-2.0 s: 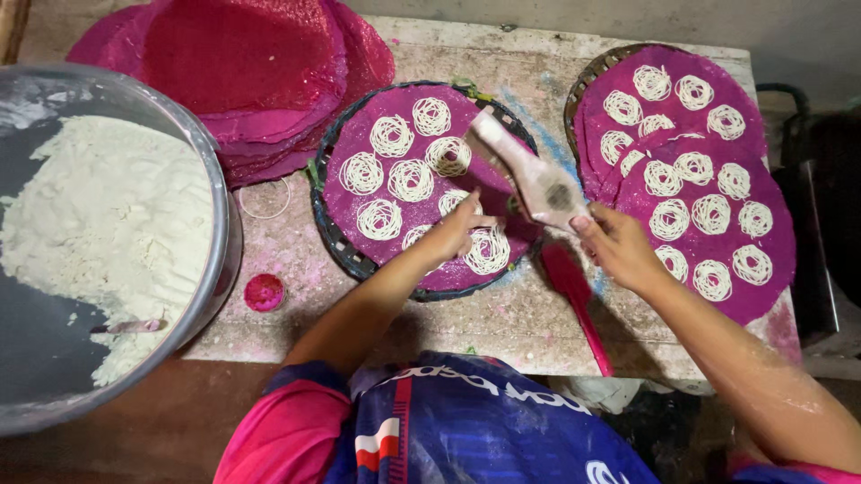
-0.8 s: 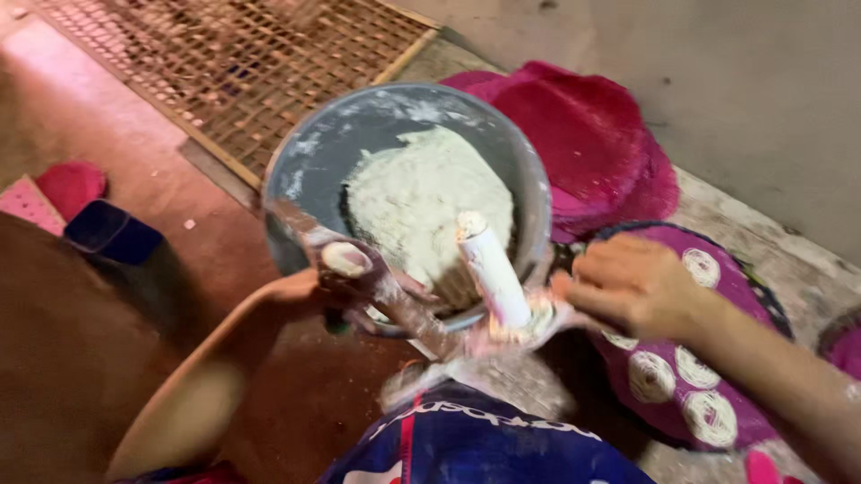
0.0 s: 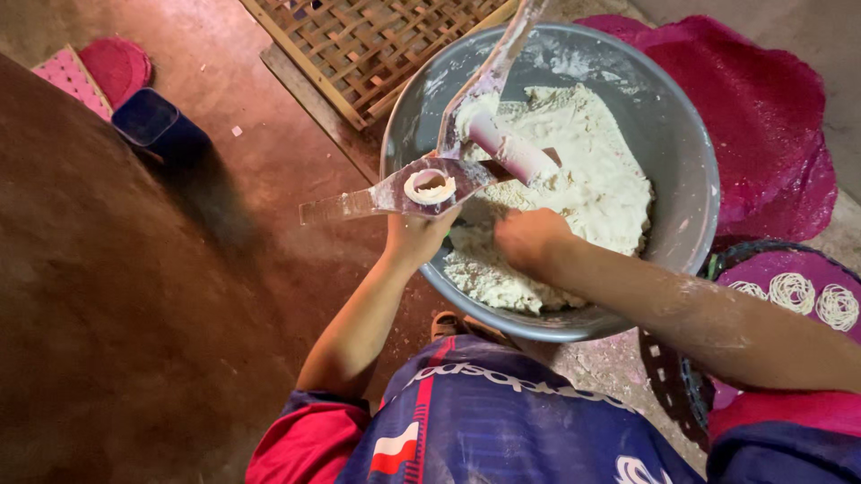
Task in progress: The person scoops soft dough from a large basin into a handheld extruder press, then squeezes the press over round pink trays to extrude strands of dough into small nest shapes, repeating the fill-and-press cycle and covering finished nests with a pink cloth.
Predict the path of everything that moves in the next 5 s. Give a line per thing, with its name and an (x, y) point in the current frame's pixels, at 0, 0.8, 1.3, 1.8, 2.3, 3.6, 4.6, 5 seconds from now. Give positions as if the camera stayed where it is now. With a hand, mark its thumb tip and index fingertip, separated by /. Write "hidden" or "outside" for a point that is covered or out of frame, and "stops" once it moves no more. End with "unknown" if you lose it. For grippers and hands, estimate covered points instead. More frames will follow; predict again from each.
wooden dough extruder press: (455, 155) (441, 147) (461, 158) (465, 175) (476, 138) (491, 179) (565, 231) (521, 269)
dough-covered knife: hidden (573, 250) (553, 178) (549, 196) (533, 142) (543, 204) hidden hidden
left hand: (461, 199)/(446, 168) (454, 177)/(438, 131) (480, 186)/(469, 146) (480, 203)/(476, 160) (478, 165)/(469, 124) (488, 207)/(489, 161) (535, 280)/(532, 245) (534, 293)/(539, 249)
right hand: (512, 244)/(514, 242) (617, 258)/(601, 254) (595, 192)/(581, 176) (642, 235)/(613, 204) (591, 218)/(581, 175) (608, 233)/(592, 212) (661, 229)/(671, 151) (567, 305)/(595, 240)

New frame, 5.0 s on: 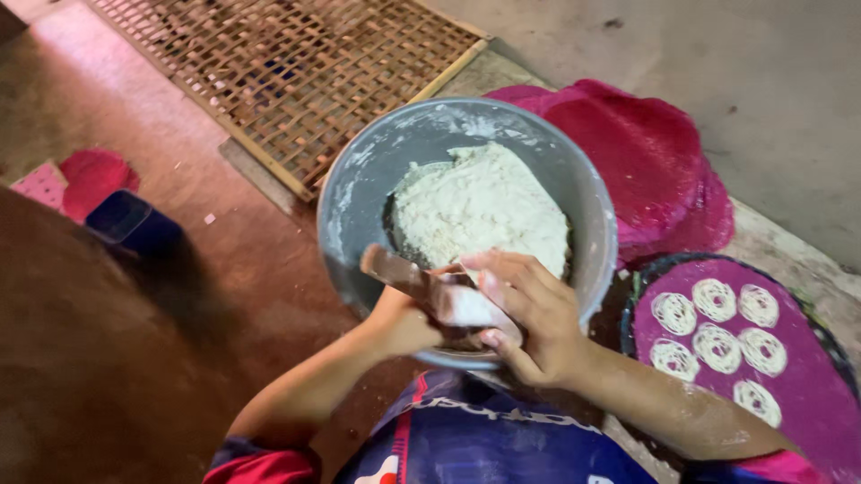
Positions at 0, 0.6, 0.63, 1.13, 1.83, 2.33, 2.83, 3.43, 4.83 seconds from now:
wooden dough extruder press: (451, 302) (850, 390) outside outside (768, 472) (761, 433) (759, 428) (757, 416) (815, 420)
black basket tray lined with pink cloth: (740, 363) (740, 363) (740, 363) (684, 346) (708, 350) stops
left hand: (475, 327)/(475, 285) (567, 389)/(569, 344) (576, 396)/(571, 346) (563, 312)/(569, 278) (706, 346)/(778, 334) (676, 317)/(697, 310) (669, 303)/(689, 309) (671, 331)/(683, 362) (739, 290)/(756, 312)
right hand: (486, 327)/(488, 262) outside/(730, 400) outside/(762, 411) outside outside outside outside (837, 481)/outside outside

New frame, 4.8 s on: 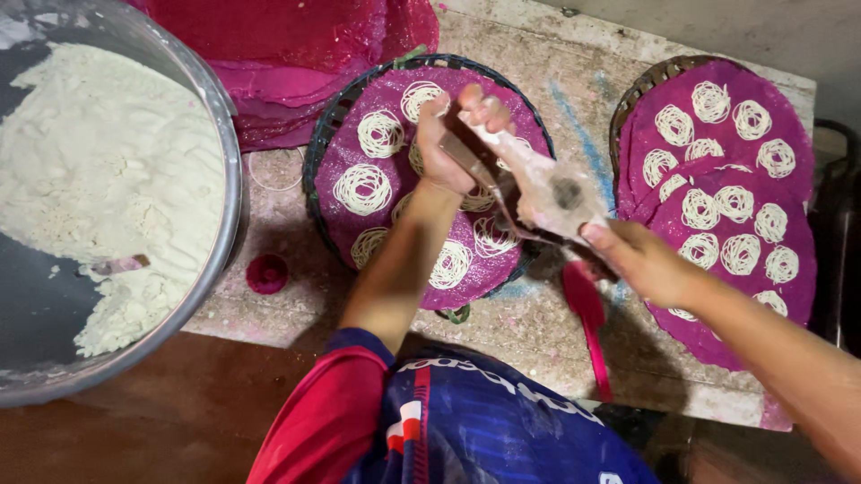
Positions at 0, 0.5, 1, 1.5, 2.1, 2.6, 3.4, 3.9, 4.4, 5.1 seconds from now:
wooden dough extruder press: (545, 199) (553, 195) (587, 188) (651, 246) (659, 272) (669, 259) (496, 215) (481, 194) (490, 185) (515, 185)
dark red round mesh cloth: (269, 27) (269, 27) (269, 27) outside outside (424, 175) (422, 184) stops
left hand: (443, 101)/(465, 118) (464, 99)/(495, 112) (475, 198)/(478, 169) (317, 68)/(318, 19) (316, 1)/outside (432, 250)/(450, 238) (348, 121)/(392, 141) (340, 110)/(381, 137) (373, 103)/(418, 119) (402, 146)/(437, 124)
right hand: (597, 230)/(591, 266) (602, 222)/(594, 251) (629, 236)/(599, 253) (670, 314)/(619, 264) (662, 336)/(624, 283) (672, 329)/(625, 275) (544, 230)/(546, 272) (525, 222)/(542, 249) (538, 209)/(543, 230) (570, 218)/(561, 253)

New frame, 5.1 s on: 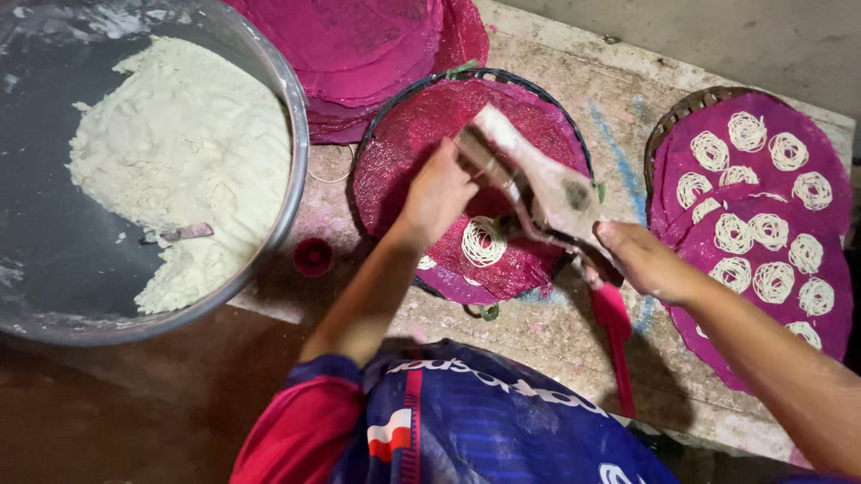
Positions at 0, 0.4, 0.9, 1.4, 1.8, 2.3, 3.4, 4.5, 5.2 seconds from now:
wooden dough extruder press: (549, 195) (561, 185) (558, 190) (575, 179) (596, 160) (450, 355) (154, 148) (37, 194) (38, 189)
dough-covered knife: (178, 234) (178, 234) (178, 234) (178, 234) (178, 234) (178, 234) (178, 234) (251, 220) (276, 261)
left hand: (447, 148)/(480, 132) (463, 89)/(488, 124) (462, 95)/(486, 125) (522, 131)/(549, 151) (521, 181)/(519, 151) (422, 357)/(458, 326) (186, 202)/(181, 183) (87, 202)/outside (87, 200)/outside
right hand: (602, 229)/(589, 264) (610, 215)/(606, 239) (601, 215)/(595, 239) (615, 208)/(613, 225) (624, 198)/(621, 201) (517, 369)/(494, 265) (183, 160)/(129, 111) (291, 214)/(282, 205) (314, 254)/(312, 247)

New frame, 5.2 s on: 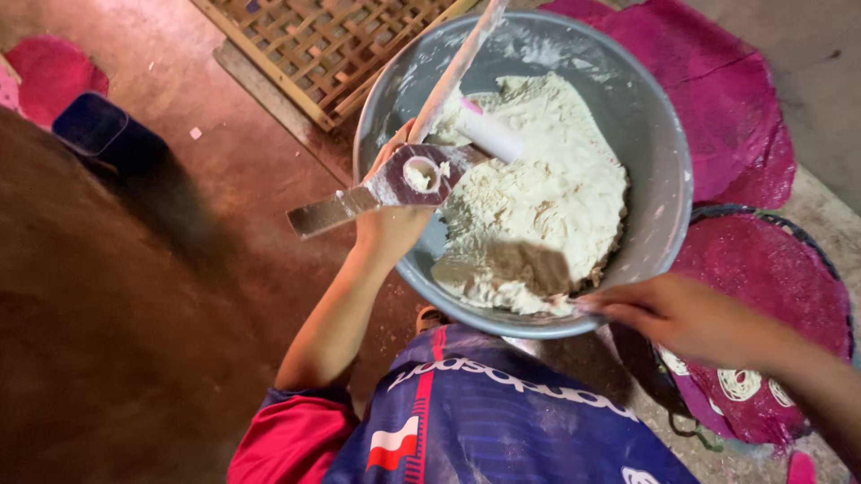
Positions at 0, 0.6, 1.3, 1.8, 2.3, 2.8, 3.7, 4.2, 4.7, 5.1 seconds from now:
wooden dough extruder press: (428, 155) (475, 198) (459, 145) (442, 112) (633, 248) (690, 403) (829, 452) (806, 387) (791, 424) (787, 382)
dough-covered knife: (565, 304) (515, 235) (463, 142) (497, 205) (494, 236) (492, 267) stops
black basket tray lined with pink cloth: (756, 320) (756, 320) (756, 320) (756, 320) (756, 320) (756, 320) (695, 310) (763, 330) stops
left hand: (449, 178)/(420, 129) (483, 232)/(477, 180) (462, 175)/(450, 118) (435, 168)/(404, 101) (549, 293)/(569, 269) (654, 415)/(686, 392) (615, 232)/(627, 217) (664, 313)/(660, 270) (825, 303)/outside (743, 246)/(766, 259)
right hand: (604, 316)/(581, 301) (573, 255)/(548, 227) (541, 223)/(517, 173) (524, 239)/(511, 208) (760, 263)/(682, 167) (732, 456)/(818, 447) outside/(757, 444) (796, 443)/(753, 394) (814, 482)/outside (829, 443)/(763, 451)

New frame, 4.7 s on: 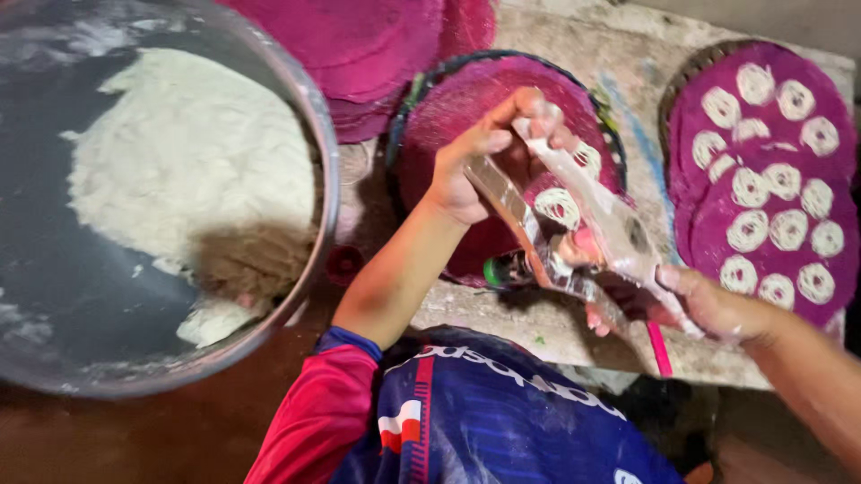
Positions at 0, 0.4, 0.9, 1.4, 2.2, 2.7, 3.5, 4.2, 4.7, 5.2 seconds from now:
wooden dough extruder press: (585, 239) (564, 205) (548, 194) (559, 183) (570, 192) (565, 151) (567, 127) (517, 203) (488, 173) (484, 156)
left hand: (489, 142)/(531, 117) (448, 109)/(477, 108) (446, 95)/(466, 104) (469, 94)/(515, 107) (454, 76)/(519, 72) (454, 51)/(485, 73) (490, 63)/(521, 91) (386, 110)/(438, 117) (356, 108)/(393, 130) (362, 96)/(398, 114)
right hand: (653, 261)/(637, 300) (620, 236)/(601, 264) (603, 223)/(594, 267) (608, 213)/(595, 242) (628, 204)/(593, 247) (611, 169)/(611, 215) (611, 150)/(606, 185) (572, 204)/(561, 253) (527, 188)/(538, 204) (528, 174)/(542, 191)

